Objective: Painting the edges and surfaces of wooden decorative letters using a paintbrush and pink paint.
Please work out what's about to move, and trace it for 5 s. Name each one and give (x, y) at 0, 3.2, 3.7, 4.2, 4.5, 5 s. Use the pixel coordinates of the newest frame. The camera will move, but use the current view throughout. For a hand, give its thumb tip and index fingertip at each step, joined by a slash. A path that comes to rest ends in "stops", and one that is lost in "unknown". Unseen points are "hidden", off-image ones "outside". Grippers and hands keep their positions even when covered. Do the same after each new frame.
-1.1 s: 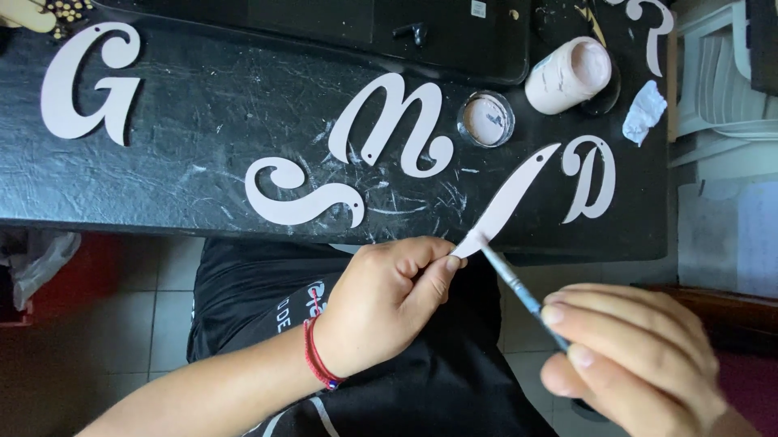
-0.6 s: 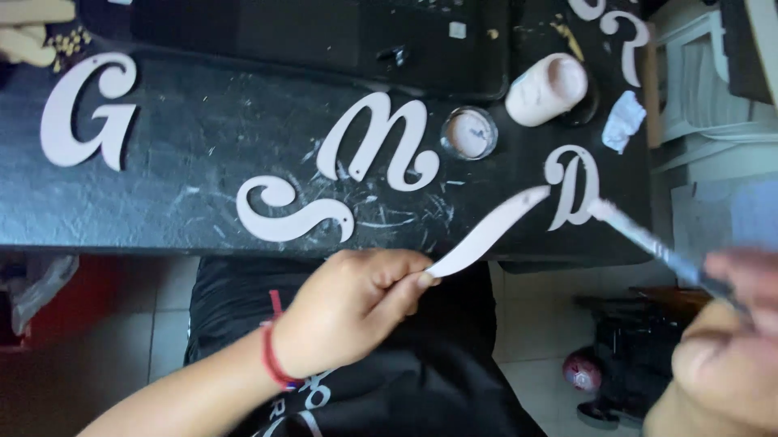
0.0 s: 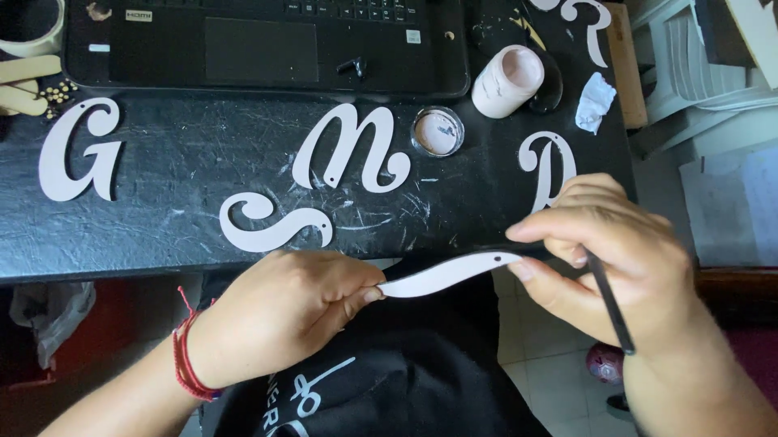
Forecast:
paintbrush with blue handle: (598, 273) (600, 202) (603, 244) (606, 292) (583, 236) (598, 221)
slim curved pink wooden letter piece: (447, 274) (373, 323) stops
left hand: (375, 297)/(372, 306) (348, 335)/(388, 324) (347, 336)/(388, 325) (346, 340)/(390, 326) (344, 344)/(389, 334) (348, 337)/(387, 325)
right hand: (504, 260)/(514, 236) (651, 222)/(648, 210) unknown

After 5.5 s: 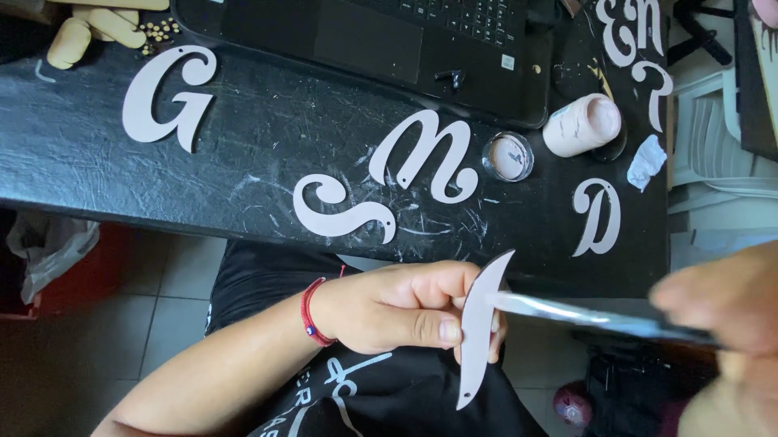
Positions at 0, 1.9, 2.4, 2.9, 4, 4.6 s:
paintbrush with blue handle: (650, 328) (607, 436) (635, 409) (656, 389) (494, 272) hidden
slim curved pink wooden letter piece: (479, 327) (457, 276) (459, 268) (500, 293) outside (668, 84)
left hand: (458, 336)/(491, 330) (446, 290)/(474, 280) (446, 284)/(472, 273) (478, 305)/(495, 287) (519, 281)/(529, 251) (494, 301)/(511, 293)
right hand: (722, 348)/(697, 309) outside/(659, 403) unknown

